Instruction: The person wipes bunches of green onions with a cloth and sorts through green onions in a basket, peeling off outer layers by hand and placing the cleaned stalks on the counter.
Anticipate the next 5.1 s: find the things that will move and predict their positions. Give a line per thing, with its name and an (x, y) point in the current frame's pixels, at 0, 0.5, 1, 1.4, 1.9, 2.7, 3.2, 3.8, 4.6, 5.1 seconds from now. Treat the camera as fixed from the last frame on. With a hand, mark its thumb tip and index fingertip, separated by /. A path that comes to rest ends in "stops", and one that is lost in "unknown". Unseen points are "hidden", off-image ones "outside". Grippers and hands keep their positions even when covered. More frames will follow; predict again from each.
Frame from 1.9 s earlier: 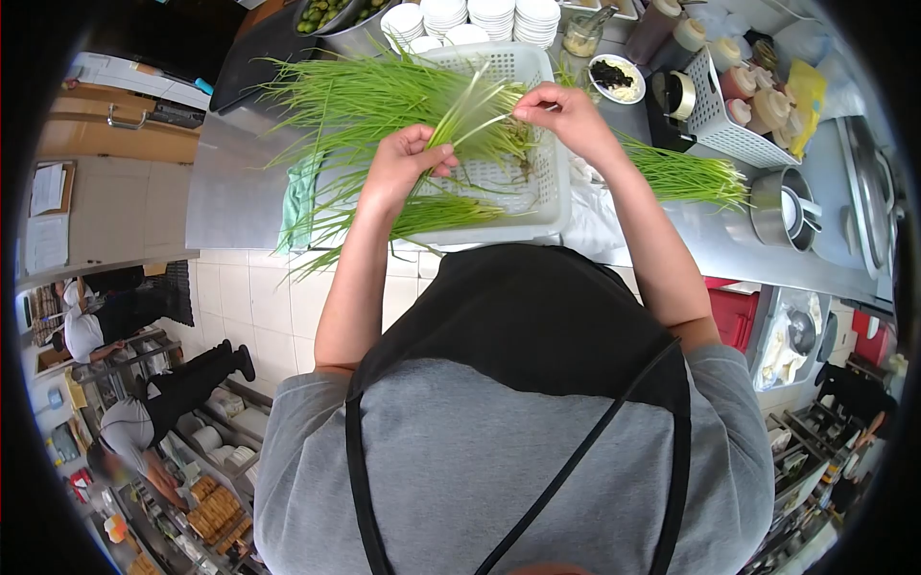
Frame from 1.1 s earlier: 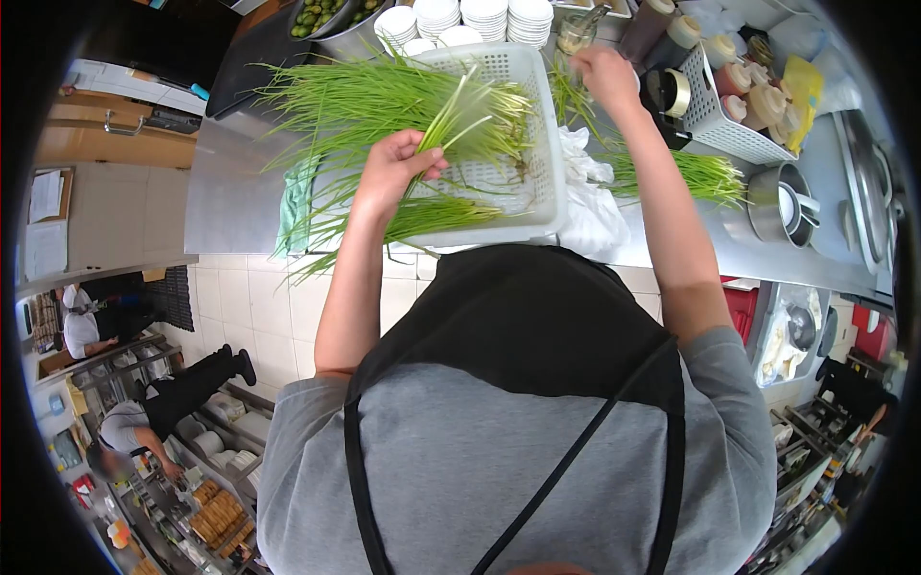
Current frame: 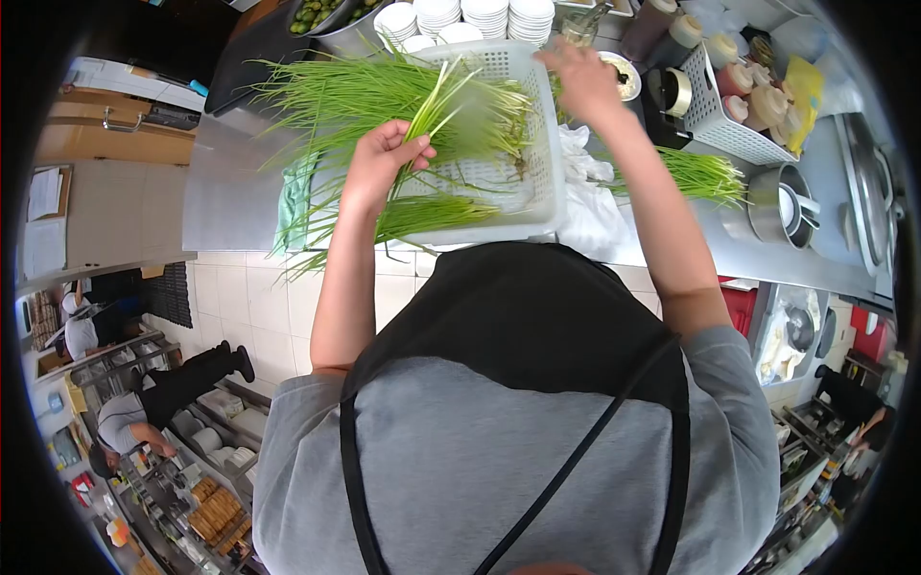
left hand: (425, 140)/(426, 138) (424, 140)/(426, 142) (440, 146)/(441, 147) (433, 149)/(434, 149) (423, 147)/(424, 148) (422, 142)/(422, 143) (412, 136)/(411, 138) (440, 154)/(444, 151) (430, 133)/(433, 131) (427, 129)/(435, 129)
right hand: (563, 68)/(547, 53) (479, 181)/(477, 179) (477, 135)/(475, 130) (491, 112)/(490, 116) (608, 15)/(602, 9) (529, 53)/(530, 43) (510, 104)/(507, 98) (481, 153)/(480, 149) (468, 125)/(473, 119) (469, 122)/(472, 130)

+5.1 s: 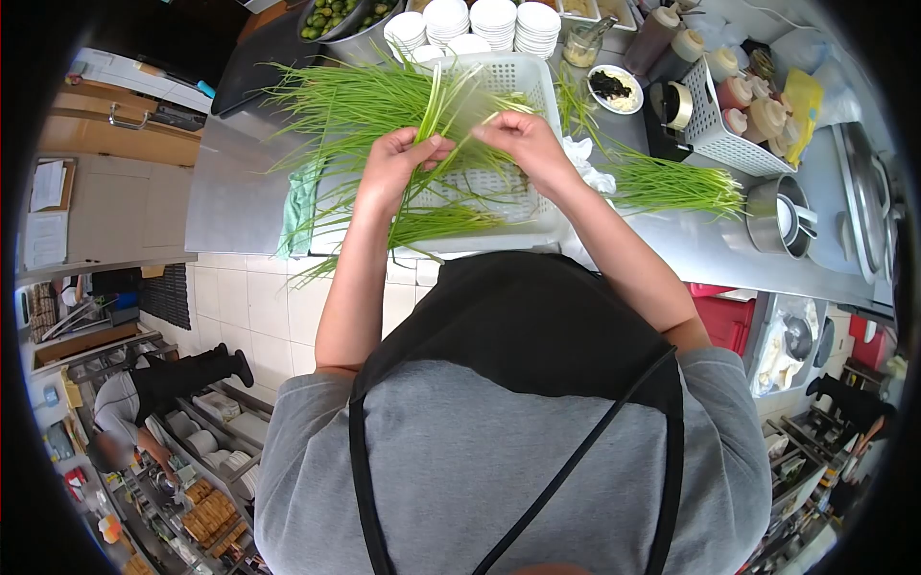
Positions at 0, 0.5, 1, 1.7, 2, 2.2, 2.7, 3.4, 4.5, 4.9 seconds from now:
right hand: (479, 133)/(481, 140) (480, 123)/(484, 133) (472, 133)/(474, 139) (495, 104)/(491, 103) (515, 95)/(512, 95) (496, 112)/(495, 112) (598, 80)/(599, 61) (483, 194)/(481, 189) (491, 149)/(489, 142) (468, 201)/(466, 195)

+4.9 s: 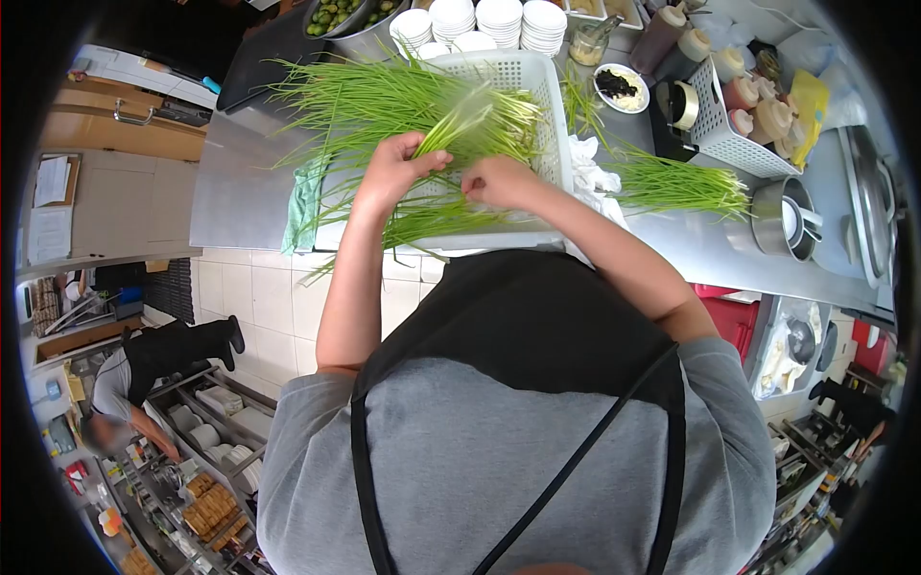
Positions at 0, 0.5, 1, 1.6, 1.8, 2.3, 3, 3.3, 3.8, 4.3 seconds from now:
small bunch of green onions: (427, 145) (427, 147) (428, 141) (429, 141) (429, 142) (424, 139) (423, 142) (432, 140) (422, 135) (455, 143)
left hand: (446, 153)/(446, 153) (445, 160)/(444, 149) (446, 150)/(445, 140) (446, 151)/(445, 140) (445, 152)/(446, 142) (444, 143)/(444, 140) (442, 147)/(445, 150) (450, 144)/(451, 148) (442, 138)/(444, 138) (477, 147)/(468, 150)
right hand: (472, 199)/(470, 192) (495, 153)/(489, 139) (478, 144)/(480, 145) (483, 142)/(483, 143) (496, 128)/(496, 130) (526, 103)/(521, 107) (578, 80)/(586, 81) (501, 179)/(491, 175) (507, 152)/(506, 153) (494, 129)/(491, 134)

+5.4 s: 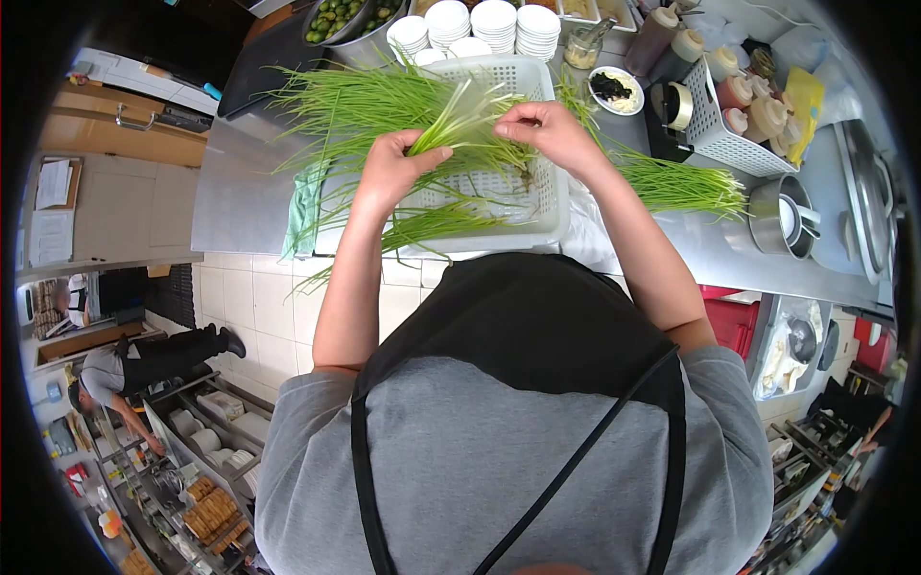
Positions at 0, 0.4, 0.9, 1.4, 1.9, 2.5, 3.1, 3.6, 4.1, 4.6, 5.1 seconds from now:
left hand: (447, 154)/(447, 146) (453, 148)/(447, 152) (437, 141)/(432, 147) (439, 148)/(432, 156) (445, 153)/(441, 158) (461, 161)/(460, 164) (440, 147)/(442, 150) (459, 152)/(457, 153) (462, 146)/(465, 152) (459, 149)/(459, 151) (452, 146)/(453, 151)
right hand: (500, 130)/(500, 130) (549, 73)/(544, 65) (580, 48)/(578, 41) (592, 92)/(593, 83) (477, 202)/(474, 194) (515, 131)/(511, 128) (460, 195)/(462, 189) (517, 135)/(515, 125) (506, 117)/(497, 119) (491, 140)/(489, 140) (521, 107)/(516, 111)

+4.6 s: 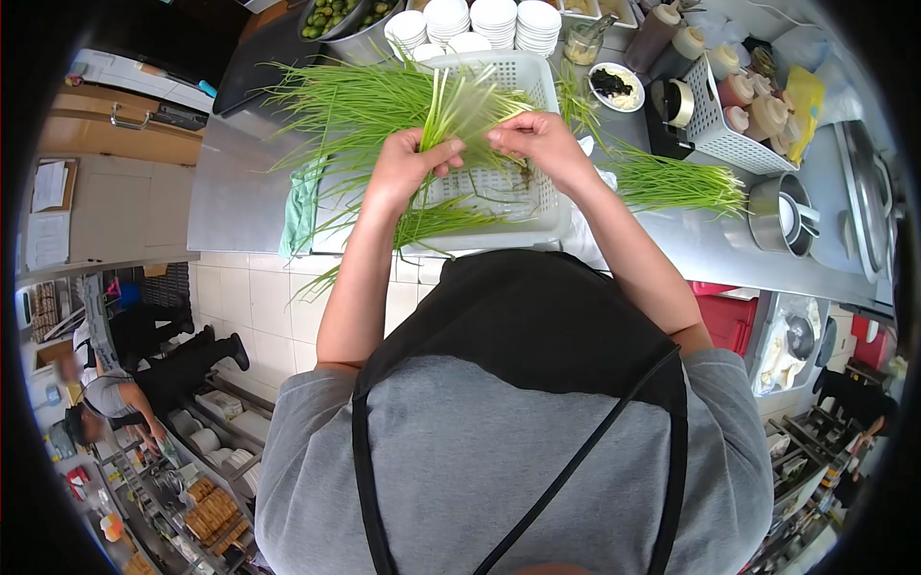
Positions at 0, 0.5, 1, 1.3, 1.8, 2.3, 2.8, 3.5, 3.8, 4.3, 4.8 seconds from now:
small bunch of green onions: (432, 142) (427, 142) (411, 140) (414, 144) (443, 144) (437, 140) (439, 139) (432, 136) (417, 134) (434, 141) (427, 136)
left hand: (460, 146)/(459, 148) (452, 143)/(453, 148) (439, 133)/(445, 145) (440, 146)/(443, 148) (468, 152)/(467, 151) (461, 144)/(461, 148) (466, 149)/(461, 148) (456, 140)/(456, 144) (446, 131)/(441, 134) (458, 159)/(451, 149) (454, 154)/(445, 143)
right hand: (492, 137)/(490, 137) (523, 104)/(518, 108) (469, 199)/(463, 192) (489, 177)/(487, 169) (501, 133)/(501, 126) (479, 165)/(484, 160) (495, 157)/(499, 153) (479, 129)/(478, 134) (487, 199)/(483, 195) (495, 137)/(492, 124) (476, 140)/(479, 145)

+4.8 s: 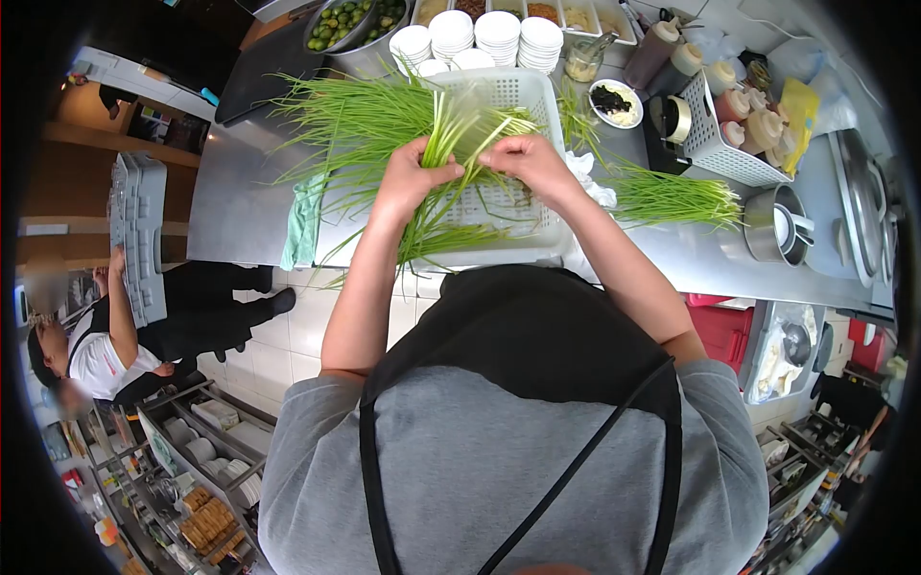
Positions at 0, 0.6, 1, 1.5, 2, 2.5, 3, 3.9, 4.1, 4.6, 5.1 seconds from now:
small bunch of green onions: (435, 154) (430, 158) (437, 153) (444, 155) (440, 149) (446, 149) (458, 138) (483, 147) (493, 145) (463, 86) (449, 86)
small white cloth: (587, 175) (587, 175) (587, 175) (587, 175) (587, 175) (594, 170) (523, 153) (507, 155) (562, 149) (566, 104) (553, 118)
left hand: (461, 172)/(452, 161) (456, 174)/(449, 164) (456, 151)/(462, 148) (461, 151)/(468, 154) (459, 149)/(460, 155) (462, 150)/(466, 153) (471, 140)/(481, 148) (503, 159)/(504, 148) (510, 155)/(515, 155) (479, 89)/(467, 92) (459, 81)/(445, 78)
right hand: (482, 159)/(485, 163) (544, 111)/(539, 116) (533, 111)/(529, 120) (535, 105)/(527, 108) (591, 105)/(594, 88) (589, 177)/(588, 172) (520, 145)/(508, 136) (488, 149)/(477, 138) (509, 112)/(515, 119) (571, 89)/(548, 88) (545, 117)/(531, 109)

